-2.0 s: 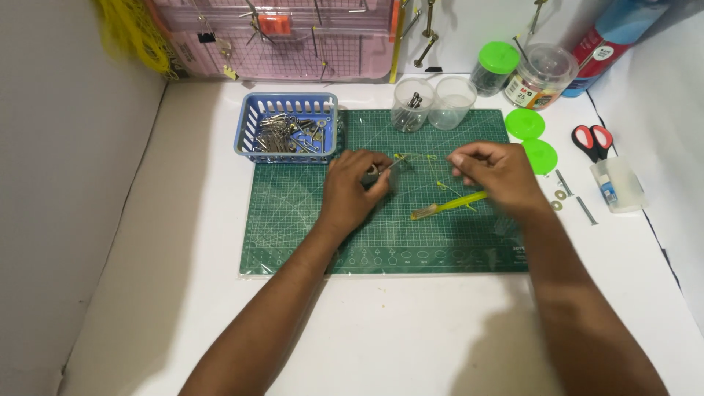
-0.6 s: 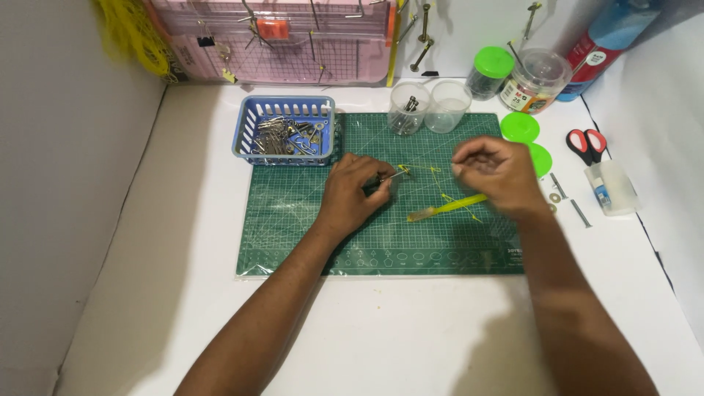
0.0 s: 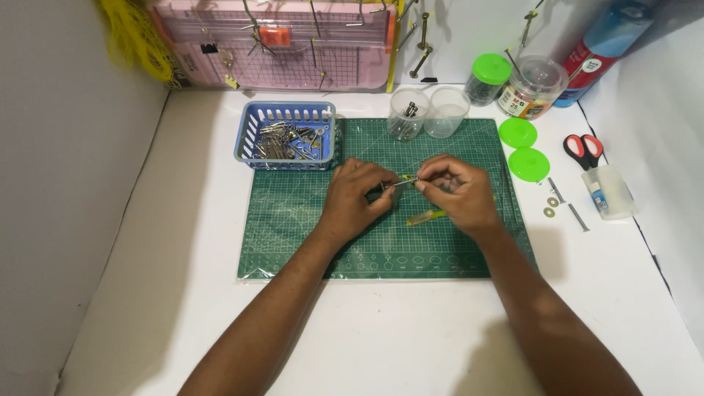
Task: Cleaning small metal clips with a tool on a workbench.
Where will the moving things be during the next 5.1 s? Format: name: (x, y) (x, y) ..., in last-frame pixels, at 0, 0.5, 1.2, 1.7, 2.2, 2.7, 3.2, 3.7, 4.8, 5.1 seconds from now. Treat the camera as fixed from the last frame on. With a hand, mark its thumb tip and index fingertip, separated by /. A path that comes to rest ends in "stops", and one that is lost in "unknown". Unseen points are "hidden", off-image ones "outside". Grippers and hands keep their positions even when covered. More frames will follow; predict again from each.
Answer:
right hand: (419, 186)/(422, 177) (420, 187)/(423, 179) (421, 185)/(419, 173) (422, 186)/(418, 175) (428, 175)/(420, 182) (424, 178)/(421, 183) (421, 183)/(420, 189) (423, 183)/(422, 193) (423, 183)/(419, 192) (425, 180)/(423, 199)

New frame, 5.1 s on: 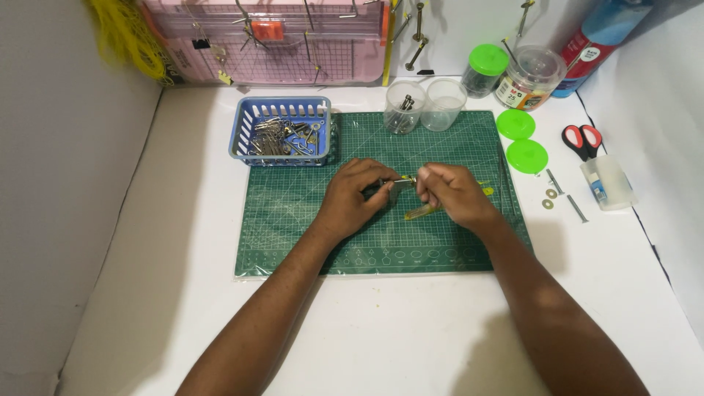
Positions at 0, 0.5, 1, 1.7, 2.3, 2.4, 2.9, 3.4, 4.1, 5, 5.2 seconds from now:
yellow string with bolts tied on: (406, 179) (405, 178) (410, 180) (416, 183) (414, 178) (414, 177) (428, 183) (445, 183) (427, 173) (359, 186) (363, 182)
left hand: (393, 189)/(396, 179) (392, 189)/(395, 179) (391, 188)/(395, 179) (393, 189)/(399, 183) (385, 186)/(399, 177) (385, 184)/(395, 176) (397, 202)/(403, 194) (403, 211)/(405, 177) (379, 197)/(381, 189) (302, 203)/(304, 198) (306, 193)/(309, 189)
right hand: (423, 173)/(421, 192) (423, 174)/(422, 190) (430, 177)/(429, 176) (437, 179)/(440, 173) (449, 170)/(450, 162) (452, 170)/(453, 161) (465, 169)/(466, 158) (465, 158)/(464, 147) (478, 148)/(478, 139) (418, 175)/(417, 167) (431, 170)/(430, 162)

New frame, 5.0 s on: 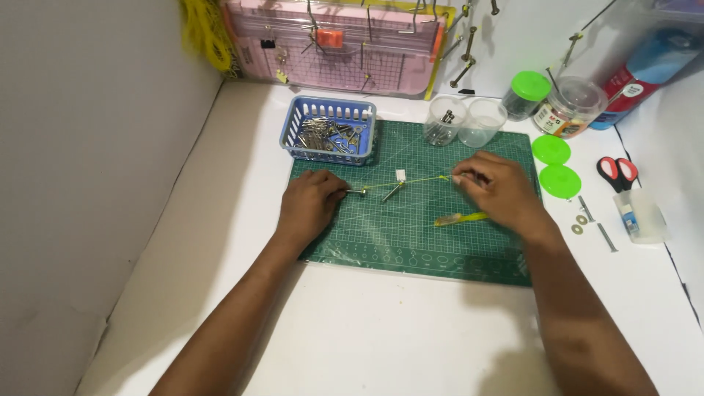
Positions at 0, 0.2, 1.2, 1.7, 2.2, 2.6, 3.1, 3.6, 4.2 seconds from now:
yellow string with bolts tied on: (400, 183) (404, 180) (409, 175) (416, 174) (422, 171) (427, 172) (424, 171) stops
left hand: (342, 193)/(344, 189) (346, 185)/(350, 182) (356, 178)/(349, 165) (402, 193)/(399, 167) (393, 190)/(394, 164) (391, 194)/(398, 165) (390, 183)/(393, 159) (368, 150)/(377, 139) (543, 204)/(556, 192)
right hand: (455, 181)/(455, 174) (468, 178)/(467, 171) (472, 176)/(470, 170) (477, 175)/(471, 167) (490, 176)/(486, 170) (493, 179)/(489, 172) (498, 185)/(495, 172) (554, 163)/(556, 147) (614, 226)/(614, 217)

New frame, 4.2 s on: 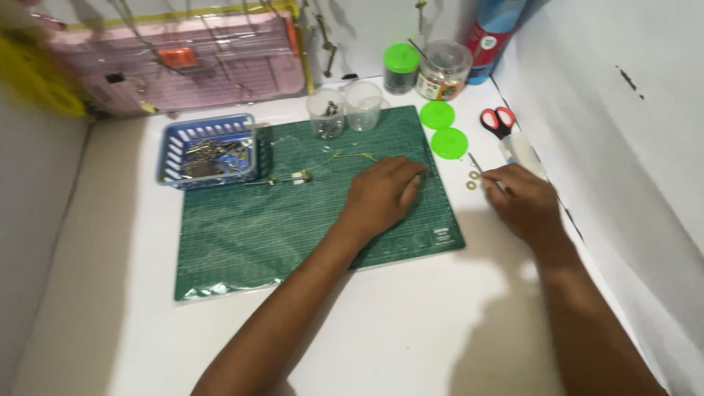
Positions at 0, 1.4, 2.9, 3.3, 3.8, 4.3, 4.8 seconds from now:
long silver bolt: (475, 163) (517, 163) (328, 178) (320, 188) (321, 193) (322, 194) (326, 195)
left hand: (416, 182)/(423, 169) (474, 175)/(475, 171) (292, 197)/(291, 187) (298, 197)/(297, 186) (302, 199)/(304, 187) stops
right hand: (486, 184)/(484, 175) (525, 175)/(530, 174) (336, 184)/(340, 180) (331, 192)/(328, 185) (326, 197)/(324, 189) (327, 200)/(325, 191) (325, 205)/(326, 185)

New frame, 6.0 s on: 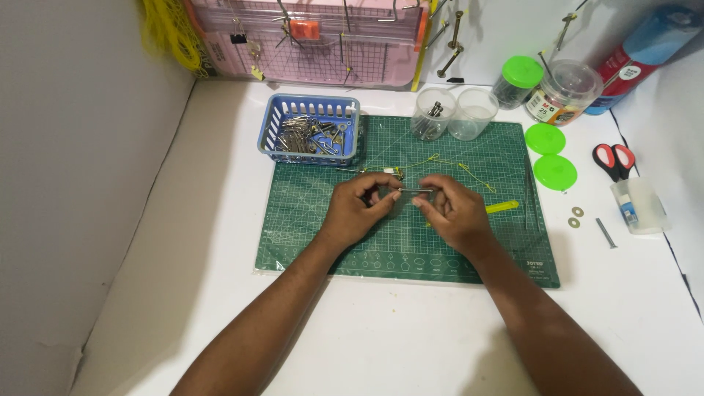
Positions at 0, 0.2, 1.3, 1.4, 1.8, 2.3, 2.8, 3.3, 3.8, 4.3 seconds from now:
yellow toothbrush: (497, 208) (497, 208) (497, 208) (497, 208) (497, 208) (497, 208) (497, 208) (458, 227) (457, 213) (452, 188)
long silver bolt: (415, 191) (411, 193) (414, 195) (415, 193) (415, 197) (412, 194) (365, 138) (381, 179) (381, 175) (384, 191)
left hand: (398, 198)/(400, 185) (399, 199)/(400, 185) (398, 196)/(399, 183) (397, 195)/(398, 183) (398, 197)/(398, 186) (404, 201)/(404, 180) (349, 142)/(349, 134) (364, 163)/(370, 157) (365, 171)/(373, 156) (385, 198)/(391, 164)
right hand: (418, 201)/(420, 186) (420, 198)/(420, 193) (416, 200)/(419, 190) (415, 202)/(422, 189) (408, 210)/(418, 188) (415, 200)/(416, 196) (494, 185)/(492, 168) (465, 215)/(467, 204) (468, 214)/(471, 209) (465, 195)/(465, 187)

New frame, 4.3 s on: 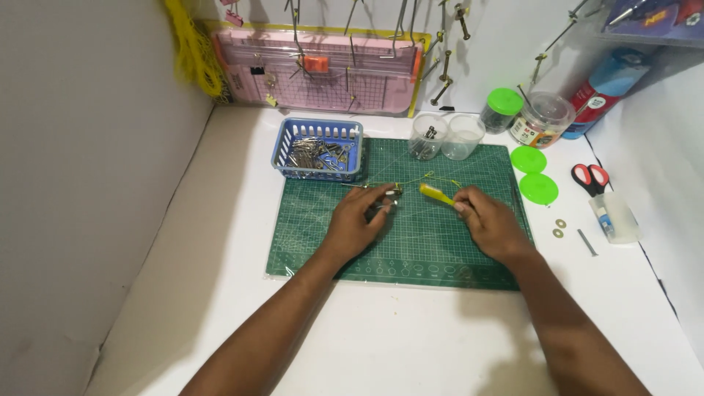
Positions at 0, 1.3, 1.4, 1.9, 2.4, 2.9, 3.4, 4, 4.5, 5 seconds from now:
yellow toothbrush: (444, 198) (452, 181) (444, 175) (441, 173) (441, 173) (430, 170) (406, 178) (426, 156) stops
long silver bolt: (385, 205) (417, 187) (416, 188) (416, 189) (411, 187) (399, 181) (388, 189) (412, 188) (417, 186) (418, 186)
left hand: (386, 210)/(391, 181) (415, 195)/(419, 156) (416, 193)/(418, 158) (407, 196)/(407, 185) (399, 197)/(400, 185) (387, 193)/(386, 187) (384, 191)/(382, 187) (400, 195)/(400, 191) stops
right hand: (457, 209)/(457, 202) (438, 197)/(437, 191) (432, 193)/(429, 190) (430, 194)/(430, 193) (430, 195)/(435, 179) (434, 191)/(435, 180) (420, 197)/(421, 188) (425, 193)/(421, 184) stops

